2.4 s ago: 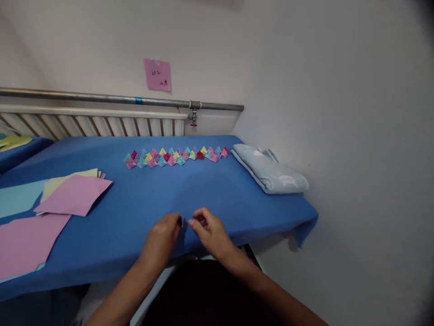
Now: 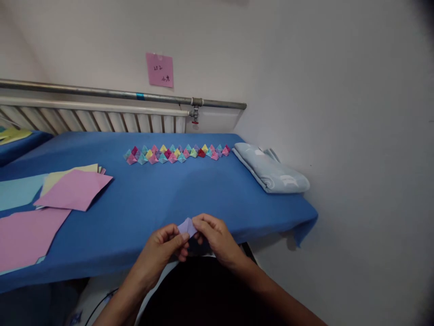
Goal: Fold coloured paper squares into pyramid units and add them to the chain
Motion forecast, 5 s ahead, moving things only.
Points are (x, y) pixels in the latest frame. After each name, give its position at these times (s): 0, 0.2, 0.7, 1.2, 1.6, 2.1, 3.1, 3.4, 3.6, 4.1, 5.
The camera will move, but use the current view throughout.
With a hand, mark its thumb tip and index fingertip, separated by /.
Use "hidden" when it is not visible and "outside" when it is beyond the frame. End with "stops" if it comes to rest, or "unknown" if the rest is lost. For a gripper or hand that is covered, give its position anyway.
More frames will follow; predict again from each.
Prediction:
left hand: (192, 232)/(184, 243) (191, 232)/(186, 241) (183, 225)/(180, 235) (178, 232)/(185, 229) (181, 238)/(190, 230) (185, 233)/(187, 230) (184, 226)/(183, 231) (183, 225)/(182, 231) (183, 225)/(181, 231) (181, 226)/(177, 228) (181, 226)/(187, 221)
right hand: (192, 221)/(190, 231) (190, 227)/(190, 234) (196, 232)/(191, 228) (193, 236)/(184, 232) (194, 237)/(188, 229) (195, 232)/(191, 232) (192, 224)/(194, 230) (191, 224)/(194, 229) (192, 224)/(194, 229) (188, 226)/(195, 228) (197, 225)/(196, 225)

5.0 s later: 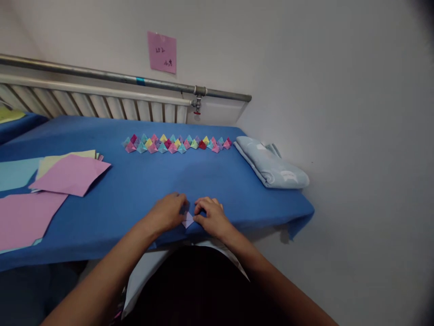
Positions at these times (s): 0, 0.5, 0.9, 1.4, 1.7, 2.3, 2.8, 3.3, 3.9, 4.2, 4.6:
small purple origami paper: (188, 219) (189, 220) (186, 205) (189, 208) (188, 216) stops
left hand: (180, 215)/(186, 211) (184, 218)/(187, 216) (186, 209)/(183, 203) (183, 207)/(186, 210) (183, 222)/(188, 222) (183, 222)/(188, 220) (184, 216)/(183, 219) (182, 215)/(180, 220) (182, 217)/(185, 216) (174, 230)/(188, 218) (173, 235)/(185, 221)
right hand: (196, 216)/(195, 215) (200, 212)/(201, 210) (190, 211)/(190, 207) (192, 209)/(188, 211) (192, 221)/(186, 217) (193, 221)/(189, 221) (189, 212)/(193, 218) (190, 212)/(195, 218) stops

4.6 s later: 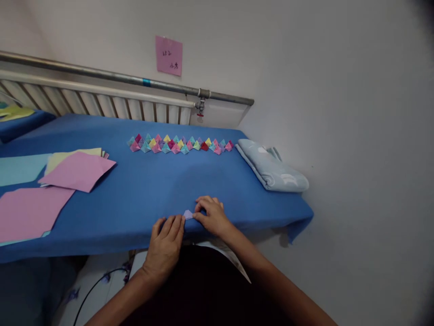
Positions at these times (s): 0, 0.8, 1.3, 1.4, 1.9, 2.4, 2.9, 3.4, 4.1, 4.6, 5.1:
small purple origami paper: (188, 215) (191, 214) (186, 217) (184, 216) (182, 218) (194, 161) (189, 159) stops
left hand: (174, 233)/(187, 220) (183, 229)/(192, 216) (175, 229)/(186, 218) (171, 230)/(182, 219) (176, 218)/(180, 211) (191, 161)/(195, 162) (186, 158)/(190, 159) (186, 160)/(190, 159) (186, 160)/(188, 161) (187, 160)/(188, 161) (184, 158)/(185, 160)
right hand: (194, 214)/(195, 213) (195, 213)/(196, 214) (191, 218)/(188, 217) (189, 219)/(185, 217) (189, 220)/(181, 210) (199, 163)/(199, 160) (193, 161)/(190, 159) (191, 161)/(189, 160) (189, 162)/(189, 163) (190, 161)/(189, 162) (192, 160)/(192, 161)

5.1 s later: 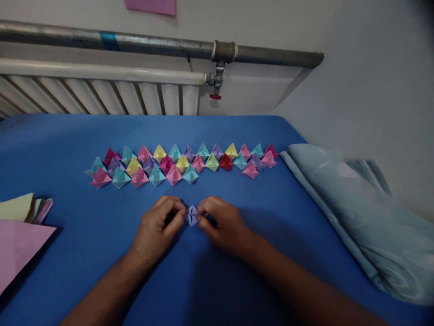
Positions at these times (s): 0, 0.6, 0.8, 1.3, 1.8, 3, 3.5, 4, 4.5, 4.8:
small purple origami paper: (192, 216) (193, 215) (194, 213) (192, 216) (190, 224) (187, 222) (188, 223) (186, 225) (185, 227) (185, 229)
left hand: (183, 209)/(185, 214) (176, 213)/(187, 215) (176, 214)/(189, 216) (178, 216)/(189, 217) (183, 220)/(188, 220) (178, 215)/(188, 209) (178, 214)/(187, 210) (179, 219)/(183, 213) (178, 223)/(184, 220) (176, 225)/(183, 222)
right hand: (201, 215)/(199, 220) (207, 215)/(206, 220) (211, 216)/(201, 218) (202, 216)/(197, 221) (195, 224)/(200, 233) (194, 223)/(183, 215) (190, 235)/(183, 227) (198, 224)/(191, 230) (196, 223)/(186, 227) (192, 235)/(180, 218)

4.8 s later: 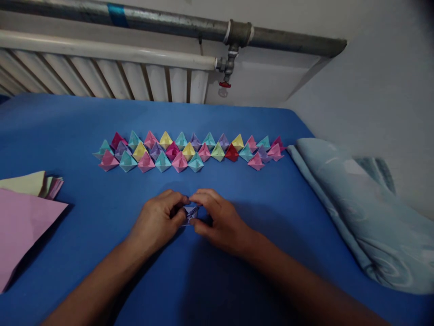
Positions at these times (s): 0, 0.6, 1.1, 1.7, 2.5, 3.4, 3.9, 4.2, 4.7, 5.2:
left hand: (182, 209)/(189, 206) (188, 209)/(191, 209) (184, 206)/(190, 203) (185, 203)/(188, 208) (187, 203)/(189, 204) (177, 199)/(184, 199) (180, 206)/(186, 207) (182, 208)/(192, 207) (179, 210)/(193, 210) (180, 212)/(195, 210)
right hand: (197, 218)/(187, 202) (202, 209)/(188, 196) (200, 208)/(184, 196) (201, 206)/(191, 202) (203, 205)/(194, 204) (210, 203)/(205, 206) (209, 205)/(199, 202) (204, 206)/(194, 198) stops

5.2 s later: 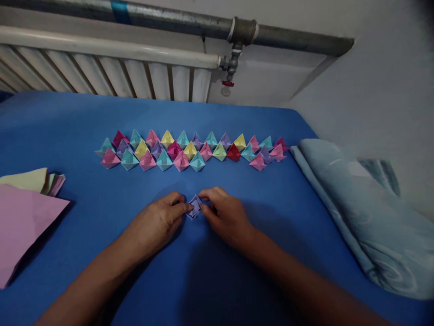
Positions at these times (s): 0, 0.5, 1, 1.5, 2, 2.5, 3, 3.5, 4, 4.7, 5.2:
left hand: (181, 211)/(196, 209) (180, 213)/(194, 212) (177, 213)/(194, 211) (181, 209)/(189, 208) (189, 201)/(192, 204) (191, 199)/(193, 196) (187, 203)/(197, 200) (188, 203)/(198, 203) (189, 202)/(195, 196) (188, 202)/(187, 183) (190, 203)/(188, 185)

